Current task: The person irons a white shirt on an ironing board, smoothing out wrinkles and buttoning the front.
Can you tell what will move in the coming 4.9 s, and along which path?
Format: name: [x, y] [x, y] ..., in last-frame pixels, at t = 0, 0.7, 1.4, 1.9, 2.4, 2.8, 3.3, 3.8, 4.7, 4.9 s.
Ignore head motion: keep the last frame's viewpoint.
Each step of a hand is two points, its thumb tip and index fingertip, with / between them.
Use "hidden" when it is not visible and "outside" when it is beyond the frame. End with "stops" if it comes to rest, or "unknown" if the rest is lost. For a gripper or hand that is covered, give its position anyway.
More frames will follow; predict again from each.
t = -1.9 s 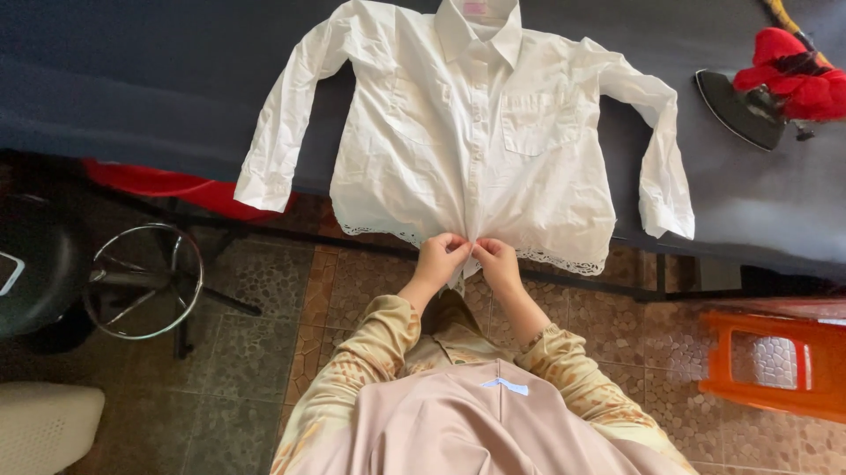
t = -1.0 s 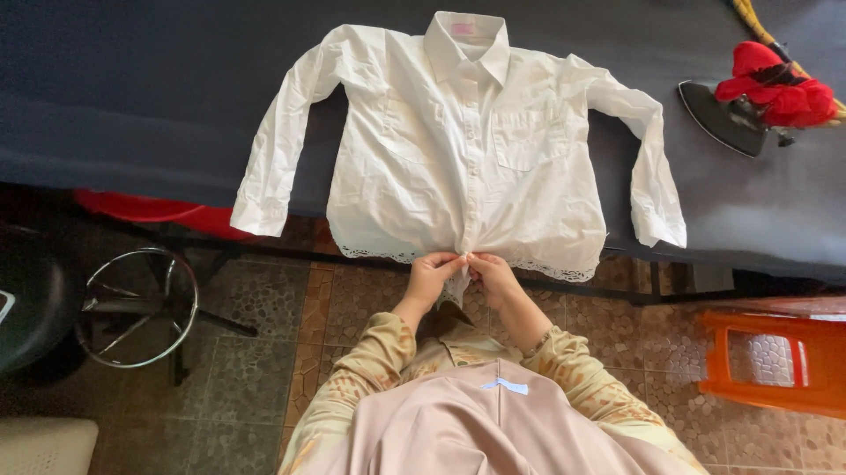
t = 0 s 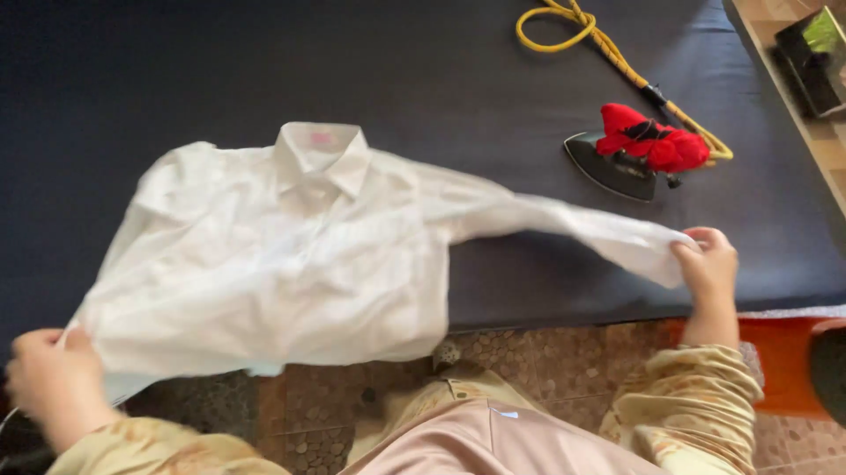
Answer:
white long-sleeved shirt: [297, 257] [322, 251] [281, 253] [310, 254] [338, 258] [360, 255] [360, 249] stops
left hand: [91, 321]/[76, 326] [403, 164]/[385, 189] [404, 179]/[407, 175] [479, 231]/[469, 199] [552, 215]/[540, 221] [566, 232]/[551, 236] [539, 224]/[520, 222] [512, 222]/[489, 211] [503, 213]/[503, 206] [570, 249]/[577, 239]
right hand: [675, 244]/[688, 235] [750, 244]/[750, 249] [669, 235]/[694, 227] [692, 265]/[722, 207] [695, 244]/[736, 206] [696, 249]/[725, 209] [691, 249]/[731, 211] [694, 249]/[732, 218] [629, 264]/[638, 224] [586, 259]/[578, 247]

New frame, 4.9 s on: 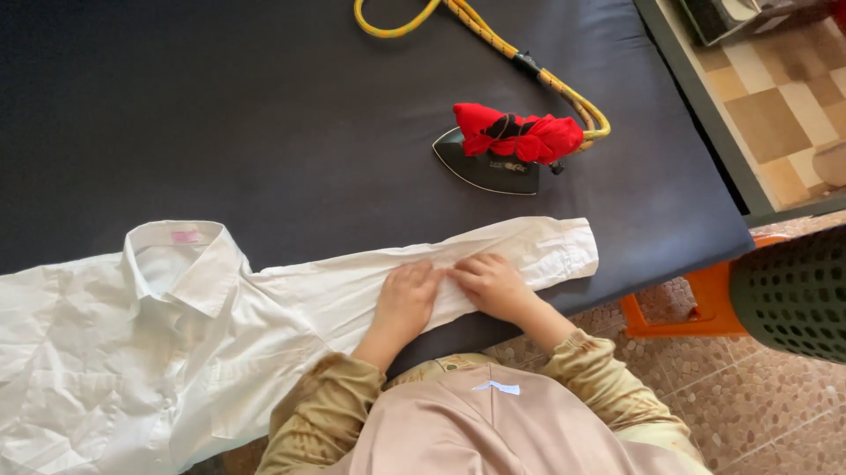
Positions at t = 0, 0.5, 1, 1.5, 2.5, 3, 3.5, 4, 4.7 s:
white long-sleeved shirt: [172, 365] [164, 367] [173, 371] [180, 375] [193, 379] [198, 366] [193, 378] [181, 383] [182, 374]
left hand: [437, 285]/[443, 271] [398, 302]/[380, 282] [418, 335]/[413, 339] [421, 294]/[417, 270] [441, 230]/[440, 231] [522, 254]/[521, 249] [539, 277]/[522, 238] [340, 269]/[324, 264] [322, 267]/[297, 268]
right hand: [461, 286]/[451, 274] [512, 273]/[524, 222] [511, 289]/[520, 226] [525, 284]/[516, 245] [487, 294]/[471, 263] [545, 260]/[533, 249] [545, 281]/[540, 237] [485, 275]/[472, 255] [483, 303]/[463, 245]

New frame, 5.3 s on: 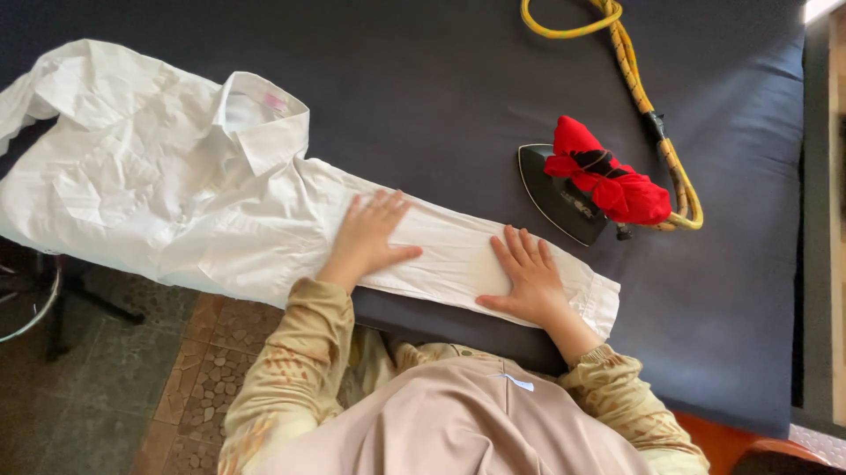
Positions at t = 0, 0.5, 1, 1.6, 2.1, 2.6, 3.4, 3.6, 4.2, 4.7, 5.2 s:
white long-sleeved shirt: [196, 195] [196, 208] [193, 206] [195, 194] [195, 189] [196, 190] [197, 200] [178, 203] [153, 209] [156, 220] [155, 226]
black iron with red-wrapped handle and yellow cord: [584, 182] [584, 182] [584, 182] [584, 182] [584, 182] [584, 182] [584, 182] [584, 182] [565, 185] [437, 282] [377, 203]
left hand: [425, 252]/[408, 205] [447, 209]/[439, 209] [452, 208]/[444, 207] [399, 184]/[375, 177] [366, 163]/[334, 158] [368, 177]/[332, 155] [381, 203]/[349, 174] [358, 231]/[351, 214] [323, 313]/[318, 307] [307, 314]/[300, 313] [301, 319]/[293, 314]
right hand: [476, 302]/[494, 242] [474, 301]/[492, 241] [473, 301]/[490, 241] [476, 296]/[492, 238] [479, 290]/[495, 235] [478, 288]/[495, 235] [539, 295]/[553, 261] [585, 248]/[596, 234] [534, 161]/[563, 169] [395, 303]/[412, 282] [323, 202]/[353, 195]

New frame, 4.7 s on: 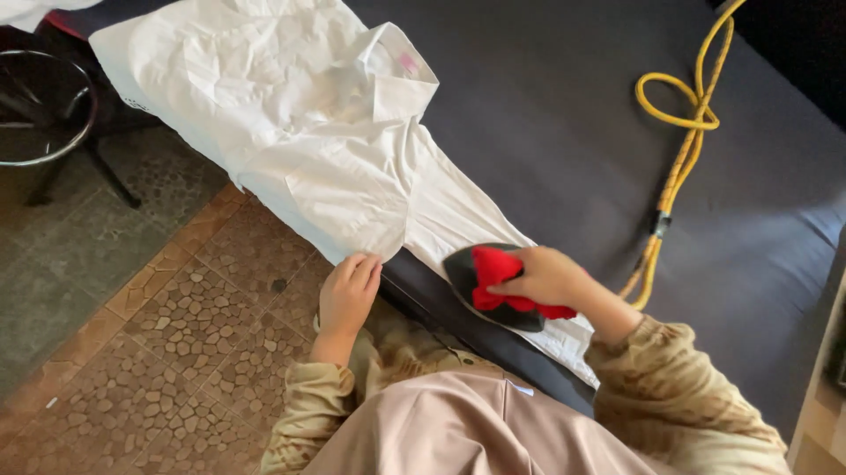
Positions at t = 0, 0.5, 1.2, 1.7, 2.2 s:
black iron with red-wrapped handle and yellow cord: [508, 288] [481, 196] [482, 222] [511, 312] [582, 287]
left hand: [381, 265]/[376, 261] [373, 267]/[368, 260] [321, 269]/[318, 264] [371, 266]/[369, 263] [387, 272]/[380, 261]
right hand: [486, 290]/[500, 278] [454, 173]/[475, 179] [458, 207]/[483, 210] [501, 325]/[508, 308] [569, 266]/[596, 284]

